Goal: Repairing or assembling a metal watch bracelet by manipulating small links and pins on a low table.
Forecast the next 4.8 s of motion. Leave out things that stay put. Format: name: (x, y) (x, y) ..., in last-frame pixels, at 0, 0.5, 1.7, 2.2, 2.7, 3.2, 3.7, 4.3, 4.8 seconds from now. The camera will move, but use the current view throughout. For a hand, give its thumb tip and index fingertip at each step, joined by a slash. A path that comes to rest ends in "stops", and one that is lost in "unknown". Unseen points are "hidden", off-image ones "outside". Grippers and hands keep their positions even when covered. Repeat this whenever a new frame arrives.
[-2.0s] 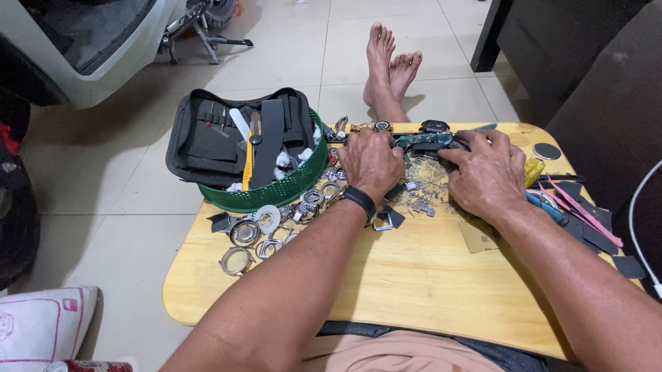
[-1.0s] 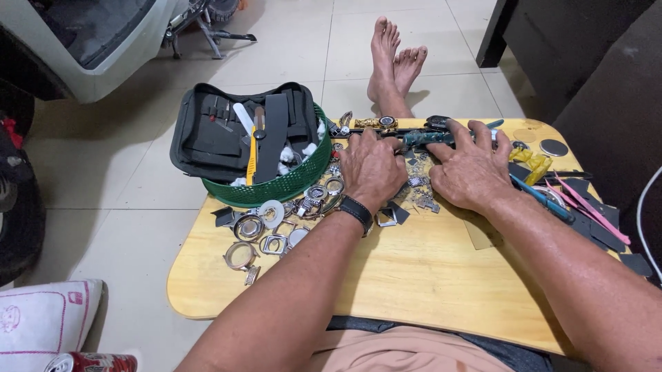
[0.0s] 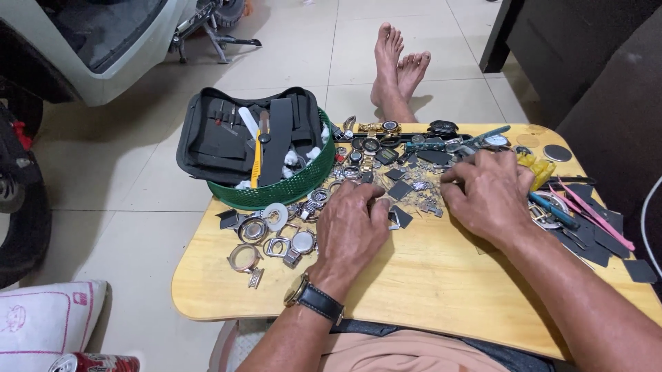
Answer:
silver metal watch bracelet: hidden (363, 180) (360, 175) (392, 198) (393, 195) (391, 196) (395, 195) (389, 199) (387, 201)
dark sandpaper piece: (433, 157) (433, 157) (433, 157) (433, 157) (439, 164) (441, 176) (520, 186) (524, 195) (529, 204)
thin steel rod: hidden hidden (550, 249) (550, 249) (550, 249) (523, 225) (508, 213) hidden hidden
left hand: (383, 205)/(381, 196) (382, 213)/(376, 203) (366, 179)/(355, 177) (384, 189)/(381, 188) (391, 198)/(387, 198) (387, 196)/(384, 195) (390, 199)/(387, 193) (384, 195)/(383, 192) (377, 193)/(377, 192)
right hand: (450, 189)/(446, 181) (443, 191)/(447, 197) (432, 225)/(433, 216) (403, 201)/(398, 185) (446, 175)/(452, 162) (448, 175)/(447, 159) (535, 200)/(538, 194) (469, 172)/(474, 169) (439, 178)/(442, 183)

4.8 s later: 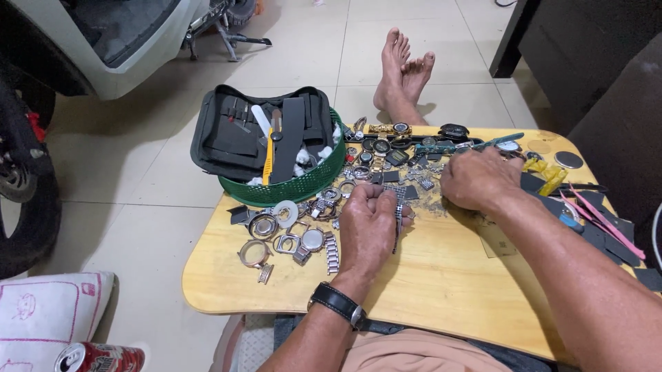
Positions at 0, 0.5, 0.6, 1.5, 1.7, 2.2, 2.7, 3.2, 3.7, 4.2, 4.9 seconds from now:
silver metal watch bracelet: (398, 202) (388, 203) (389, 202) (387, 201) (388, 201) (396, 209) (407, 208) (417, 214) (428, 217) (417, 219) (422, 221)
tiny metal link pin: hidden hidden hidden hidden hidden hidden (429, 213) (426, 211) (438, 202) (450, 191) (428, 199)
left hand: (388, 193)/(389, 192) (379, 190)/(379, 189) (378, 188)/(379, 188) (378, 190)/(378, 190) (377, 189)/(379, 189) (388, 191)/(387, 191) (401, 200)/(400, 200) (408, 208)/(408, 208) (420, 218)/(418, 217) (416, 206)/(416, 209) (417, 208)/(418, 209)
right hand: (450, 179)/(452, 185) (468, 183)/(455, 172) (455, 198)/(441, 189) (412, 211)/(412, 209) (428, 212)/(428, 209) (436, 216)/(436, 213) (438, 215)/(438, 216) (435, 215)/(437, 219) (435, 209)/(433, 209) (449, 202)/(453, 196) (436, 208)/(429, 196)

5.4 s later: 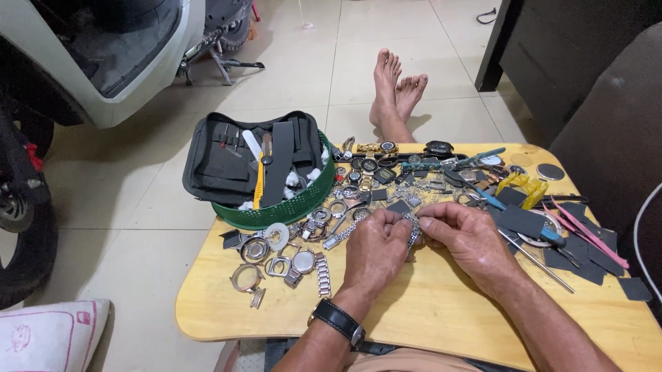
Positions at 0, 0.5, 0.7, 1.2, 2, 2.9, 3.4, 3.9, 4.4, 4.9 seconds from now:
right hand: (419, 224)/(419, 214) (420, 231)/(412, 213) (425, 233)/(409, 215) (432, 212)/(435, 204) (420, 222)/(423, 210) (417, 226)/(417, 212) (420, 235)/(407, 218) (435, 212)/(438, 199) (422, 218)/(430, 211) (420, 225)/(427, 210)

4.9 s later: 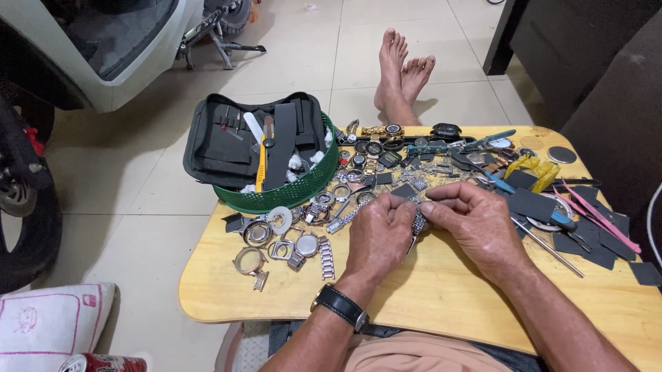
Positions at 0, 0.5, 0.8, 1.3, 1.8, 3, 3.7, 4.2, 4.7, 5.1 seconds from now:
silver metal watch bracelet: (418, 219) (408, 215) (403, 213) (403, 212) (408, 209) stops
tiny metal link pin: (430, 196) (436, 193) (423, 216) (426, 210) (429, 204) (424, 204) (425, 206) (426, 201) (427, 196) (421, 208)
left hand: (411, 210)/(415, 213) (394, 205)/(401, 205) (392, 204)/(400, 206) (392, 203)/(401, 205) (403, 202)/(412, 204) stops
right hand: (425, 209)/(433, 194) (445, 198)/(439, 188) (430, 216)/(423, 207) (433, 208)/(432, 210) (430, 209)/(435, 189) (425, 209)/(443, 188) (429, 211)/(447, 188) (441, 206)/(426, 184) (431, 199)/(436, 180) (426, 213)/(434, 199)

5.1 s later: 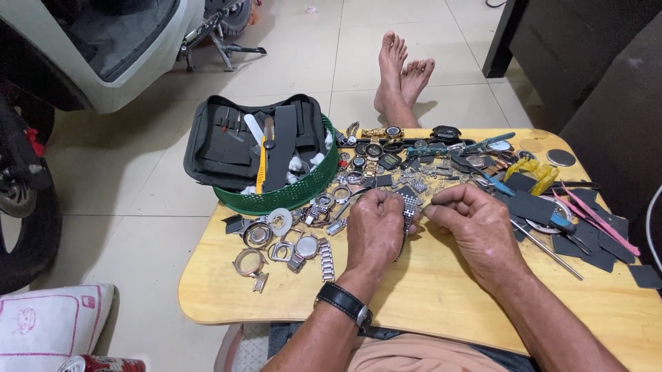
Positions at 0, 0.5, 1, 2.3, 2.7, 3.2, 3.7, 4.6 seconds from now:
left hand: (401, 202)/(409, 206) (402, 203)/(411, 204) (403, 203)/(412, 204) (403, 202)/(412, 204) (402, 201)/(411, 203) (402, 201)/(410, 203) (402, 202)/(412, 205) (415, 207)/(419, 212)

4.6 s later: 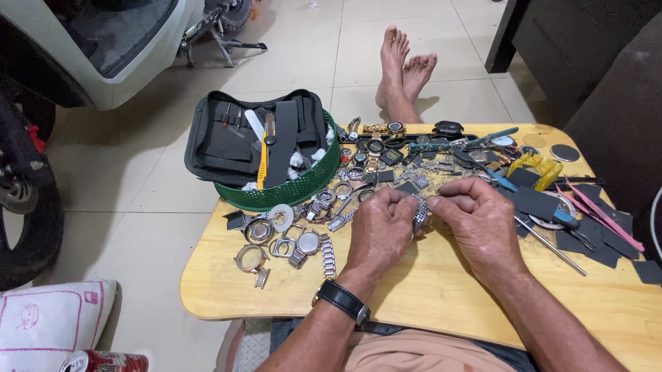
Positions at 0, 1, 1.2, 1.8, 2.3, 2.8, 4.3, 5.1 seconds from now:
silver metal watch bracelet: (420, 212) (412, 208) (412, 207) (413, 216) (412, 226) (411, 224) (410, 211) (410, 212)
left hand: (415, 204)/(418, 209) (403, 198)/(410, 203) (400, 198)/(409, 200) (402, 199)/(408, 204) (412, 203)/(414, 215) (409, 206)/(412, 216) (401, 200)/(408, 211) (405, 198)/(412, 212)
right hand: (430, 200)/(444, 188) (434, 199)/(440, 188) (440, 200)/(429, 186) (418, 204)/(416, 213) (424, 209)/(422, 219) (421, 212)/(418, 220) (424, 213)/(438, 194) (429, 211)/(429, 191)

